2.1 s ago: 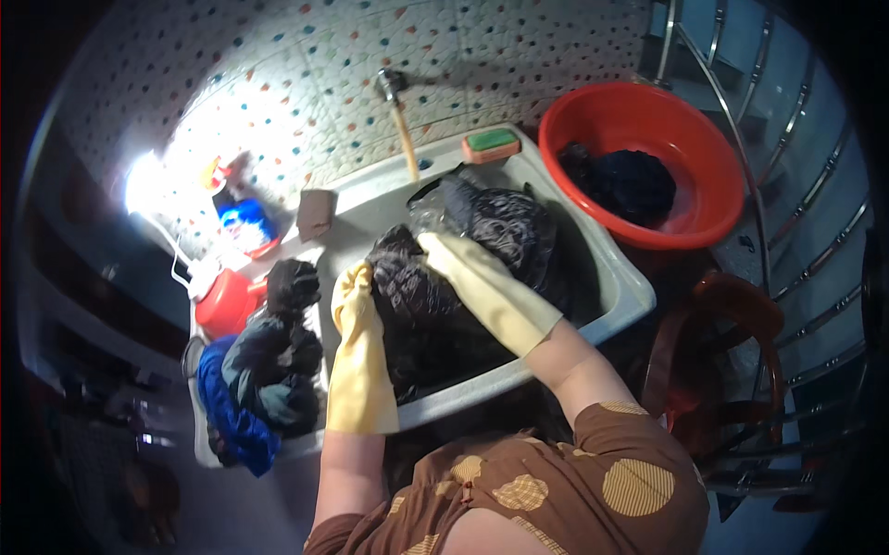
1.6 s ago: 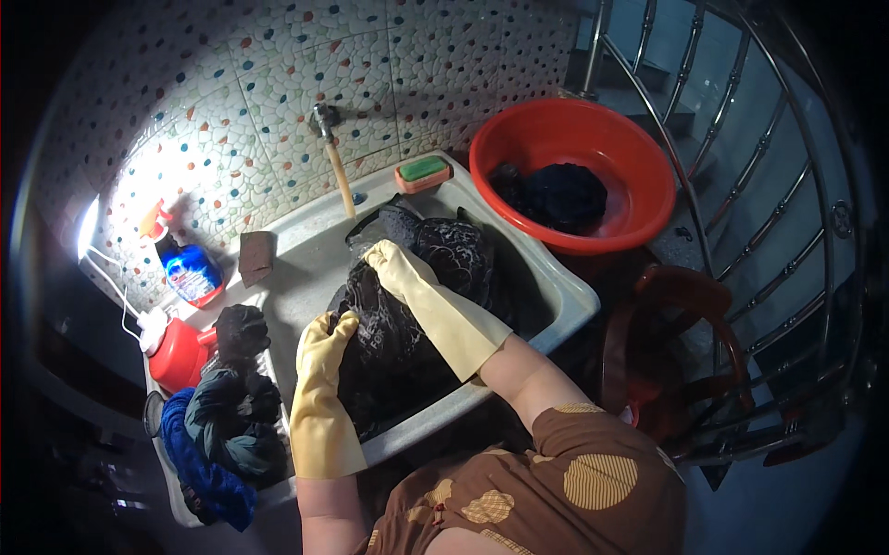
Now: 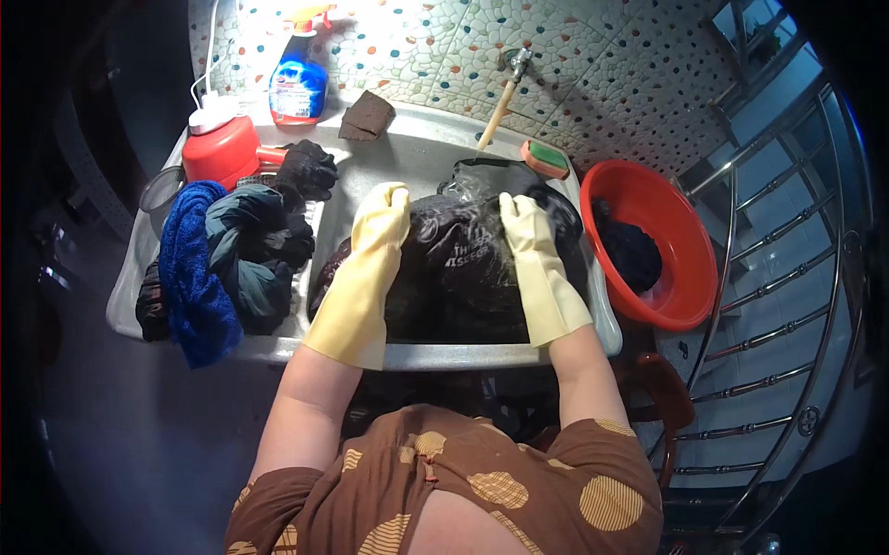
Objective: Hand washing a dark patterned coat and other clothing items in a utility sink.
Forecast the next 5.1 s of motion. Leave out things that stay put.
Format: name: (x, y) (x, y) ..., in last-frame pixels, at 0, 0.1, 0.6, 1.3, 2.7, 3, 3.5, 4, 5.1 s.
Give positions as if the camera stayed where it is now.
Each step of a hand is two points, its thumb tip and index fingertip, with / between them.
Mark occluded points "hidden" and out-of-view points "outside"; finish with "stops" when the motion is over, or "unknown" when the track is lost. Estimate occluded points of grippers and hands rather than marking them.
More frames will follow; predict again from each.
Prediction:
dark patterned coat: (451, 261) (449, 260) (446, 261) (464, 256) (449, 261) (458, 257) (478, 252) (469, 230) (472, 238)
left hand: (404, 200)/(400, 201) (401, 214)/(380, 209) (410, 215)/(389, 224) (419, 210)/(407, 214) (364, 193)/(368, 211) (364, 175)/(378, 207) (446, 240)/(441, 236) (352, 130)/(353, 118) (428, 167)/(406, 144)
right hand: (486, 198)/(496, 210) (505, 206)/(514, 213) (438, 212)/(457, 195) (405, 212)/(412, 221) (421, 225)/(439, 227) (526, 187)/(533, 208) (534, 186)/(537, 206) (534, 167)/(526, 172) (546, 178)/(535, 185)

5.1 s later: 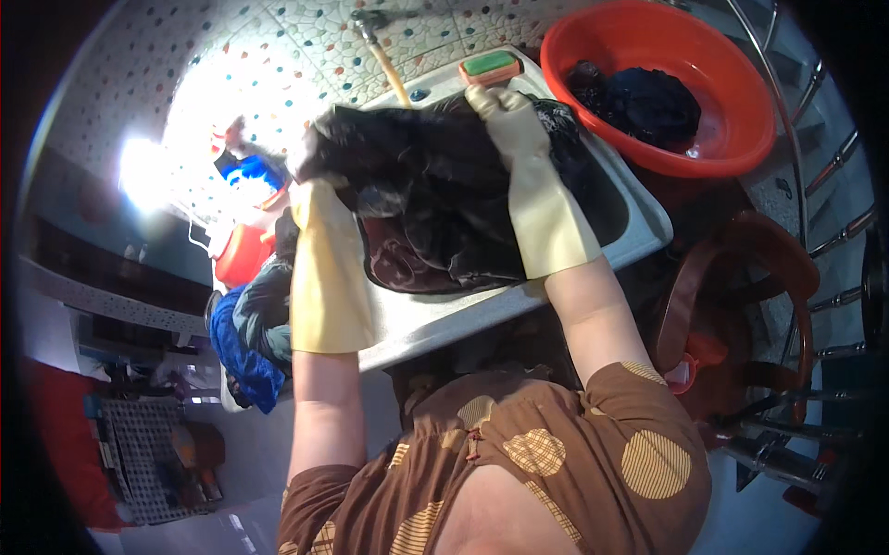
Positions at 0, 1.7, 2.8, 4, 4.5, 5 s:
dark patterned coat: (438, 191) (436, 217) (439, 222) (427, 224) (442, 207) (447, 208)
left hand: (348, 168)/(331, 159) (369, 201)/(382, 192) (339, 215)/(358, 215) (412, 250)/(404, 231) (424, 237)/(406, 218) (407, 190)/(356, 180)
right hand: (458, 89)/(468, 98) (414, 151)/(412, 149) (427, 121)/(426, 122) (374, 251)/(386, 242) (404, 210)/(408, 204) (474, 118)/(490, 106)

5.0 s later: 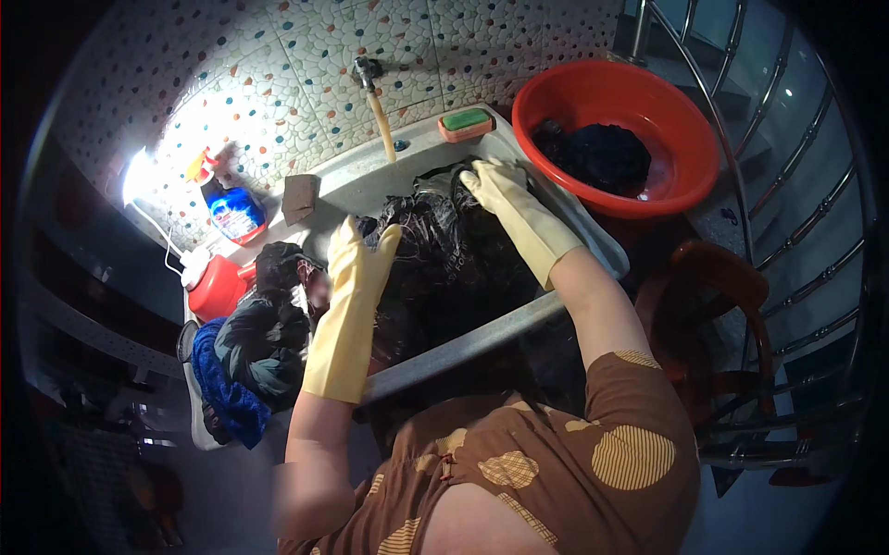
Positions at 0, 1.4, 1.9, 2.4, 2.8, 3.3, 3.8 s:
dark patterned coat: (433, 257) (424, 275) (417, 279) (424, 280) (419, 279) (423, 279) (424, 285)
left hand: (402, 236)/(353, 224) (412, 278)/(354, 240) (391, 272)/(382, 267) (423, 286)/(366, 240) (403, 287)/(390, 273) (421, 288)/(376, 245) (411, 289)/(393, 274)
right hand: (460, 176)/(474, 166) (423, 222)/(444, 215) (395, 317)/(392, 289) (410, 196)/(431, 186) (402, 294)/(399, 280) (412, 229)/(399, 237) (397, 242)/(411, 246)

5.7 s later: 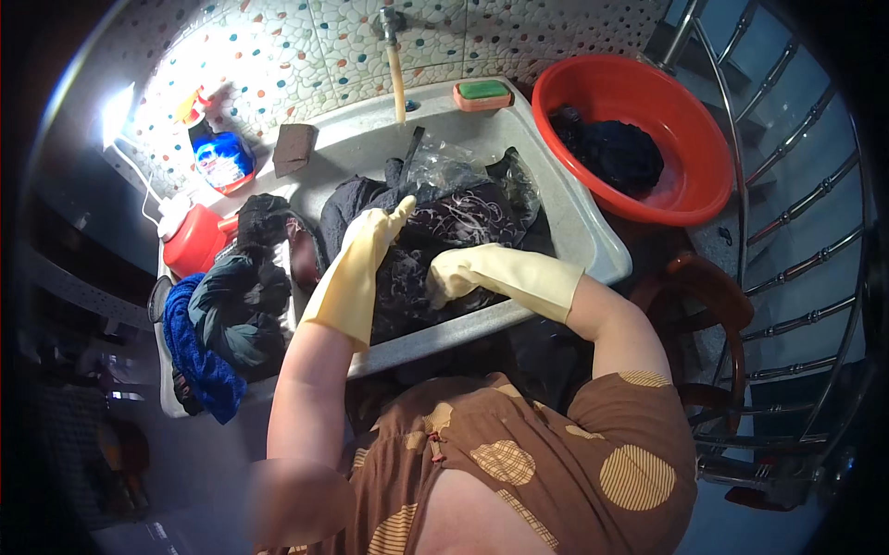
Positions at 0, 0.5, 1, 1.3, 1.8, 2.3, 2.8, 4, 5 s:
dark patterned coat: (424, 236) (420, 252) (409, 244) (415, 241) (417, 252) (409, 243) (408, 233) (415, 243) (400, 237)
left hand: (411, 206)/(386, 233) (369, 251)/(353, 250) (369, 243)/(335, 254) (381, 280)/(340, 257) (326, 305)/(327, 289) (341, 290)/(335, 289) (423, 247)/(421, 253) (362, 213)/(342, 221) (377, 227)/(357, 230)
right hand: (453, 298)/(449, 296) (489, 183)/(481, 203) (412, 284)/(402, 267) (379, 249)/(385, 236) (442, 171)/(459, 181) (412, 224)/(442, 197) (408, 153)/(417, 156) (357, 314)/(360, 294) (334, 330)/(327, 316)

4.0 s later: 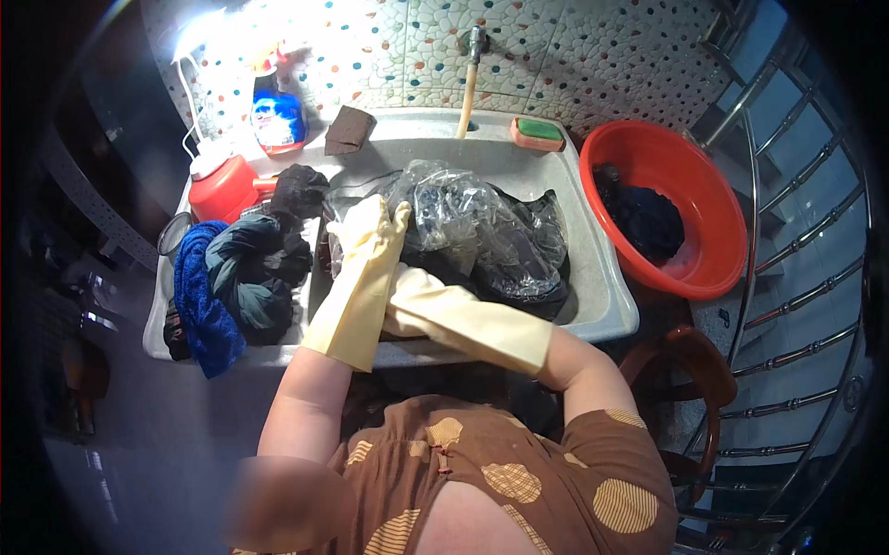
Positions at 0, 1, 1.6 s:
dark patterned coat: (451, 253) (435, 243) (431, 247)
left hand: (407, 208)/(383, 211) (417, 227)/(396, 224) (413, 236)/(408, 206)
right hand: (379, 303)/(385, 285) (343, 314)/(340, 298) (463, 207)/(461, 208)

